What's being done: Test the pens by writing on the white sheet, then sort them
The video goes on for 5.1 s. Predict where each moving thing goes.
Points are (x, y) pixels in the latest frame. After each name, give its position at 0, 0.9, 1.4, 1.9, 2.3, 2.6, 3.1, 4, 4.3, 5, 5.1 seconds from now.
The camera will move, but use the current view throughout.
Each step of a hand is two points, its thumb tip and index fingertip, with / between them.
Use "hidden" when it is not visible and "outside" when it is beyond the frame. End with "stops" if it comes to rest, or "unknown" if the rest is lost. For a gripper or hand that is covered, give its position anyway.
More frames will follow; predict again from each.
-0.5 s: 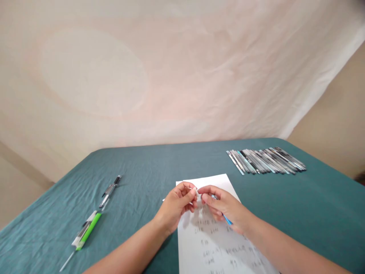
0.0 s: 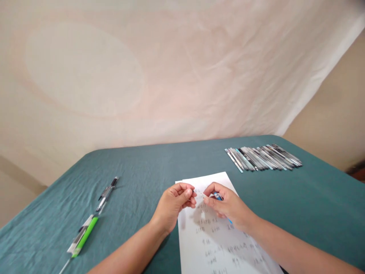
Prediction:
blue click pen: (224, 209) (221, 202) (219, 199) (212, 196) (209, 188) (204, 189) (203, 193) (208, 188) (207, 190) (203, 196) (203, 196)
grey pen grip with refill: (167, 205) (167, 205) (167, 205) hidden hidden hidden hidden (175, 199) (175, 197) (182, 201) (182, 201)
small black pen part: hidden (200, 201) hidden hidden hidden hidden (191, 190) hidden hidden hidden hidden
small white pen tube: (204, 196) (205, 200) (204, 199) (201, 195) (197, 190) (193, 190) hidden hidden hidden hidden hidden
left hand: (193, 190)/(193, 191) (200, 199)/(196, 201) (202, 200)/(200, 198) (200, 196)/(197, 195) (195, 192)/(193, 191) (194, 192)/(192, 190) (193, 193)/(189, 192) (176, 201)/(179, 196) (176, 198)/(179, 197) (184, 202)/(187, 201) (184, 202)/(187, 203)
right hand: (206, 200)/(207, 198) (208, 202)/(206, 201) (206, 202)/(205, 200) (220, 199)/(220, 186) (215, 190)/(215, 184) (210, 192)/(208, 188) (209, 198)/(204, 193) (215, 191)/(211, 188) (214, 192)/(210, 190) (210, 198)/(204, 196) (210, 198)/(205, 197)

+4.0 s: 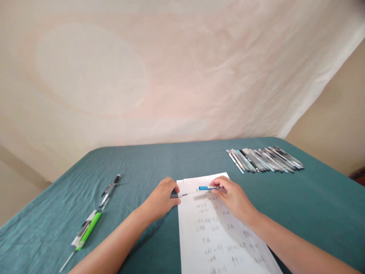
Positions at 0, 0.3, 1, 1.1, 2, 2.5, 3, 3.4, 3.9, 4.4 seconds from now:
blue click pen: (209, 187) (208, 189) (203, 195) (204, 195) (203, 192) (202, 196) (203, 194) (203, 194) (201, 194) (199, 204)
grey pen grip with refill: (177, 196) (177, 193) (184, 196) (184, 196) (185, 195) (185, 197) (186, 197) (186, 197) (186, 198) (189, 224)
left hand: (177, 199)/(180, 194) (177, 196)/(180, 195) (185, 199)/(188, 199) (185, 199)/(188, 200) (185, 198)/(189, 200) (187, 199)/(190, 201) (187, 200)/(190, 200) (189, 198)/(191, 202) (190, 198)/(193, 200) (202, 211)/(206, 214)
right hand: (215, 190)/(212, 187) (215, 191)/(211, 189) (210, 197)/(205, 195) (210, 197)/(205, 195) (211, 195)/(204, 192) (210, 195)/(203, 192) (211, 195)/(205, 189) (211, 194)/(205, 190) (211, 195)/(205, 192) (212, 195)/(203, 196)

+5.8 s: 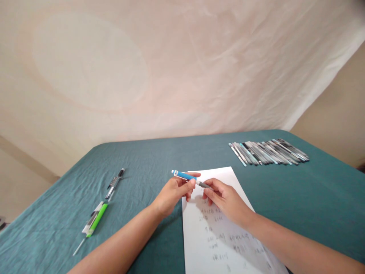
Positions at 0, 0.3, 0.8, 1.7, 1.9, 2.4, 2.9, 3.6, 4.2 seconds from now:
blue click pen: (190, 178) (191, 179) (190, 181) (198, 186) (199, 185) (199, 186) (199, 185) (199, 188) (197, 186)
left hand: (195, 180)/(200, 175) (188, 173)/(198, 176) (192, 181)/(187, 180) (193, 189)/(198, 187) (194, 187)/(198, 188) (194, 187)/(197, 188) (195, 187)/(198, 188) (194, 189)/(196, 194) (193, 186)/(191, 196)
right hand: (207, 190)/(204, 190) (207, 191)/(203, 190) (209, 191)/(206, 187) (212, 186)/(211, 190) (212, 187)/(211, 187) (213, 186)/(211, 185) (213, 186)/(212, 191) (211, 192)/(208, 189) (213, 188)/(211, 187)

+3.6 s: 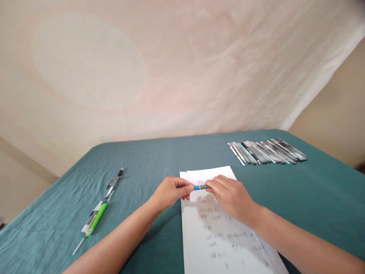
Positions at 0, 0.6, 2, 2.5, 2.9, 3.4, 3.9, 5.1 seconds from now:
blue click pen: (198, 187) (196, 185) (171, 184) (172, 185) (172, 185) (173, 185) (175, 185) (236, 165)
grey pen grip with refill: (205, 186) (204, 184) (177, 199) (177, 200) (178, 200) (178, 201) (181, 202) (223, 167)
left hand: (193, 188)/(195, 193) (191, 184)/(190, 195) (167, 164)/(165, 177) (168, 164)/(165, 178) (167, 163)/(165, 178) (169, 166)/(165, 178) (171, 165)/(169, 179) (190, 197)/(190, 169)
right hand: (209, 190)/(207, 188) (212, 187)/(210, 185) (205, 195)/(206, 206) (204, 196)/(206, 206) (204, 196)/(206, 206) (204, 196)/(206, 206) (203, 196)/(205, 206) (221, 170)/(221, 168)

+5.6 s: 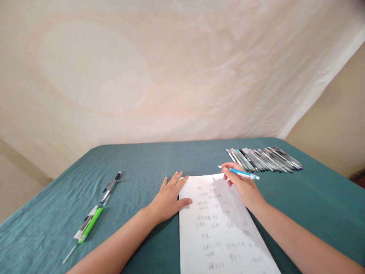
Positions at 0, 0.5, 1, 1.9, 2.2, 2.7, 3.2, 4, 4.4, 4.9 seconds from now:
blue click pen: (240, 173) (239, 176) (240, 176) (222, 174) (226, 173) (222, 176) stops
grey pen grip with refill: (225, 168) hidden hidden (208, 175) (213, 170) hidden hidden hidden hidden hidden
white sheet with handwriting: (217, 226) (217, 224) (226, 226) (226, 230) stops
left hand: (190, 204)/(189, 179) (190, 202)/(189, 180) (194, 211)/(198, 186) (195, 215)/(198, 189) unknown
right hand: (227, 170)/(224, 168) (228, 173)/(227, 168) (234, 173)/(231, 171) (209, 174)/(206, 175) (213, 172)/(211, 172) (210, 179)/(210, 182) stops

